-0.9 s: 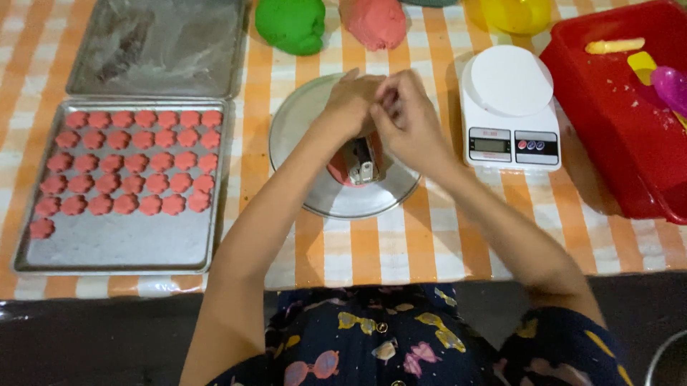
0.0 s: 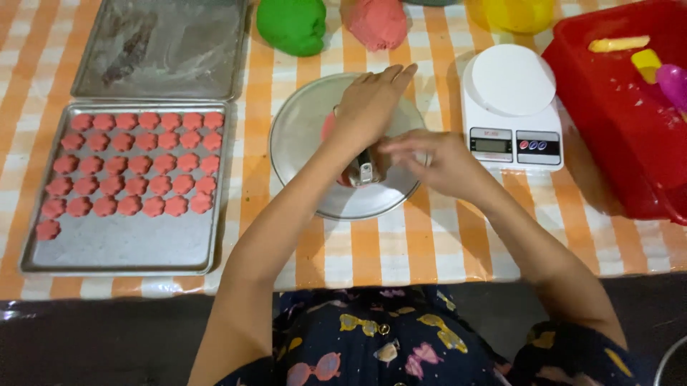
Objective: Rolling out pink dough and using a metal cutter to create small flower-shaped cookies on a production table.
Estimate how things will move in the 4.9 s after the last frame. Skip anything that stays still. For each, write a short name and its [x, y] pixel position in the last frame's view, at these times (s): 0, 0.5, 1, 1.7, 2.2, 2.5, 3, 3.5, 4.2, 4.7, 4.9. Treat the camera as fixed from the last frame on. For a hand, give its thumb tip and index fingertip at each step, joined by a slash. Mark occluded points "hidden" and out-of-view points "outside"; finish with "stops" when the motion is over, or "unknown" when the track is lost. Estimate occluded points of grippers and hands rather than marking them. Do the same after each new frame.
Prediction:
small pink dough strip: hidden hidden hidden [392, 142] [398, 170] [420, 164] outside [395, 5] stops
left hand: [393, 112]/[411, 64] [375, 107]/[419, 70] [377, 100]/[421, 63] [378, 106]/[414, 63] [375, 103]/[416, 65] [374, 101]/[416, 67] [380, 104]/[412, 78] [386, 100]/[414, 76] [349, 163]/[338, 139] [355, 193]/[346, 161] [349, 186]/[346, 156]
right hand: [393, 161]/[378, 149] [384, 149]/[380, 143] [384, 162]/[383, 148] [389, 153]/[386, 137] [388, 179]/[396, 175] [420, 163]/[403, 158] outside [386, 164]/[363, 166] [383, 158]/[360, 162] stops

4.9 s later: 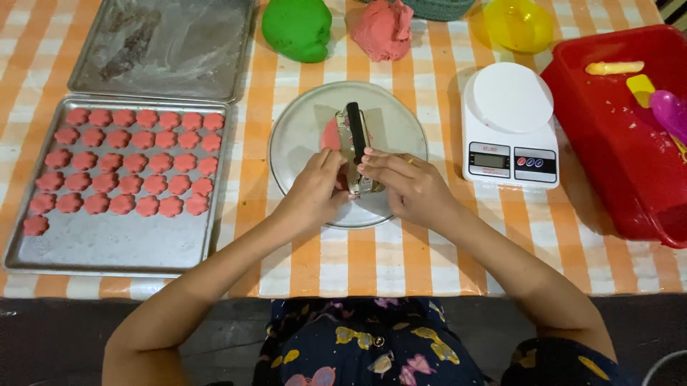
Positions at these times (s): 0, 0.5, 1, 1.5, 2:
large flat pink dough strip: [332, 142] [332, 154] [327, 144] [315, 57] [416, 49]
left hand: [347, 196]/[346, 166] [330, 180]/[334, 167] [321, 148]/[314, 148] [289, 39]/[302, 49] outside/[430, 9]

